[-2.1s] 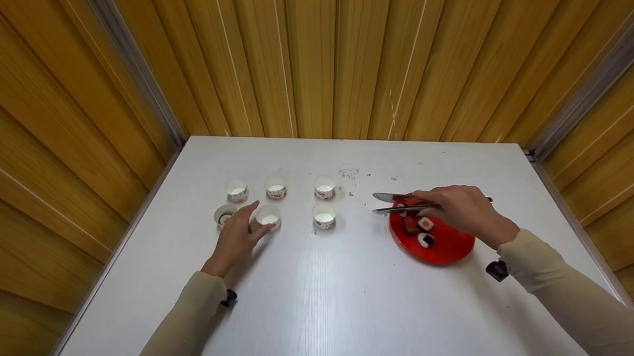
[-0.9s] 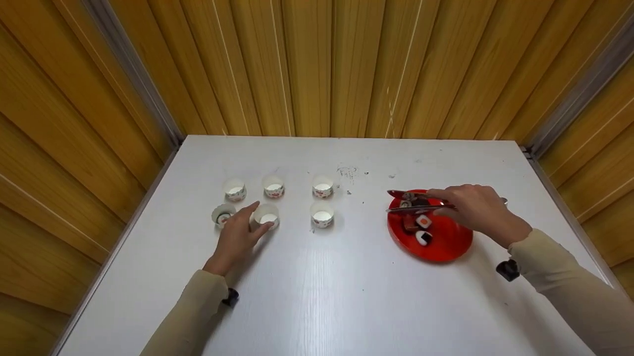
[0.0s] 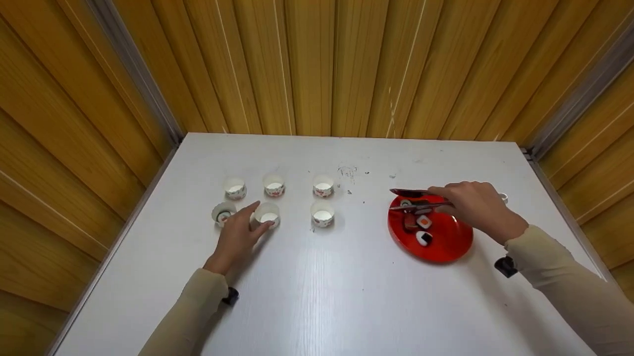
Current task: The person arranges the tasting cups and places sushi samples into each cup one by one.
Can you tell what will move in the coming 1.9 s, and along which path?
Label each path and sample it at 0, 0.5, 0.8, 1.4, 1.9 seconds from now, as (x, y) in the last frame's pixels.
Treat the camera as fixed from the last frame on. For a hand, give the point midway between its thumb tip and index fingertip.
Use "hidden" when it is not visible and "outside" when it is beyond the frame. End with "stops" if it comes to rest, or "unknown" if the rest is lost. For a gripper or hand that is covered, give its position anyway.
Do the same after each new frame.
metal tongs: (427, 199) (428, 202) (428, 202) (425, 200) (409, 189)
small seaweed sushi roll: (406, 205) (407, 205) (407, 205) (402, 202) (387, 192)
right hand: (439, 206) (440, 208) (440, 209) (436, 206) (420, 197)

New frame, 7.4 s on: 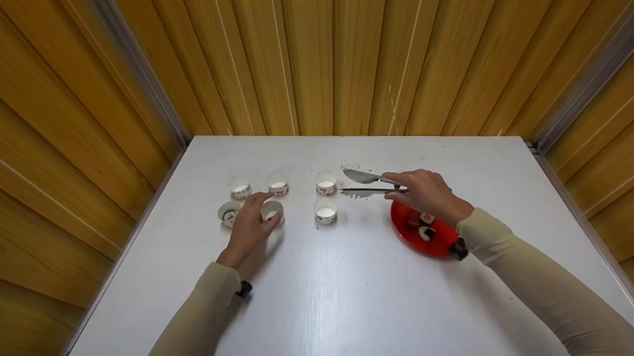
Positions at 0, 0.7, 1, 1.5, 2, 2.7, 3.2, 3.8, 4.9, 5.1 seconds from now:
metal tongs: (380, 185) (414, 184) (426, 186) (440, 188) (443, 189) (452, 196) (465, 203) (455, 201) stops
left hand: (283, 207) (315, 210) (320, 210) (323, 210) stops
right hand: (389, 192) (426, 192) (440, 195) (454, 198) (457, 200) (465, 206) (477, 213) (467, 210) stops

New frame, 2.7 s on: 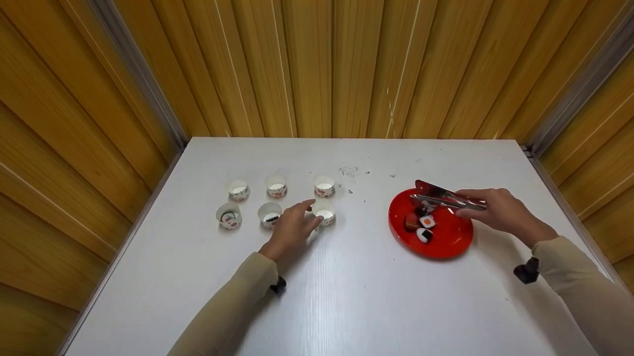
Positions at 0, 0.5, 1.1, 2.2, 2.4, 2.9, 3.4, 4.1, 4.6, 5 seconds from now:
metal tongs: (449, 198) (462, 206) (452, 203) (450, 205) (451, 205) (450, 206) (450, 206) (451, 202) (443, 194) (425, 190)
large seaweed sushi with orange topping: (425, 208) (430, 209) (430, 205) (430, 204) (430, 204) (430, 204) (430, 204) (429, 201) (419, 191) (399, 186)
right hand: (462, 209) (474, 215) (464, 212) (463, 214) (464, 215) (464, 215) (463, 215) (465, 210) (457, 203) (439, 198)

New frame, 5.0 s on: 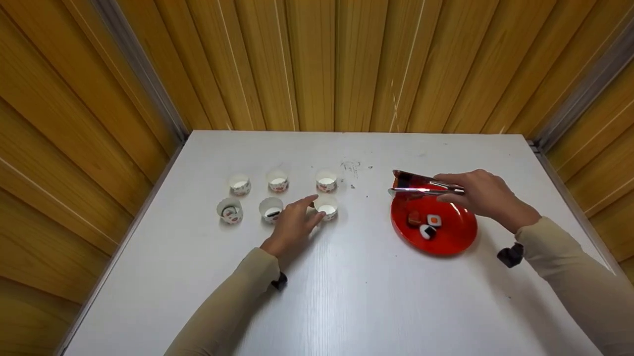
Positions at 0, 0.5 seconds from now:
metal tongs: (429, 186) (403, 184)
large seaweed sushi with orange topping: (403, 182) (379, 181)
right hand: (444, 194) (419, 191)

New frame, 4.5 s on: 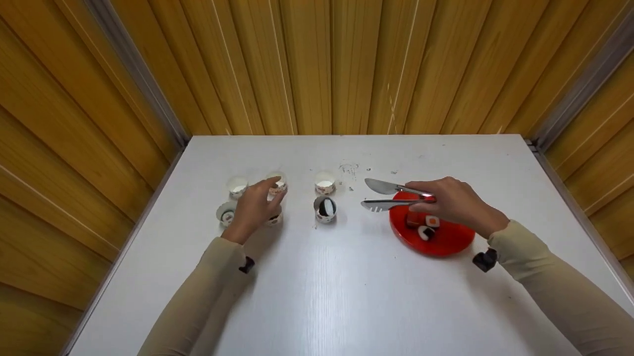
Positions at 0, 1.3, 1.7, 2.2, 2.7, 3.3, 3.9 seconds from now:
metal tongs: (399, 196) (436, 211) stops
left hand: (288, 188) (242, 184) stops
right hand: (414, 203) (451, 220) stops

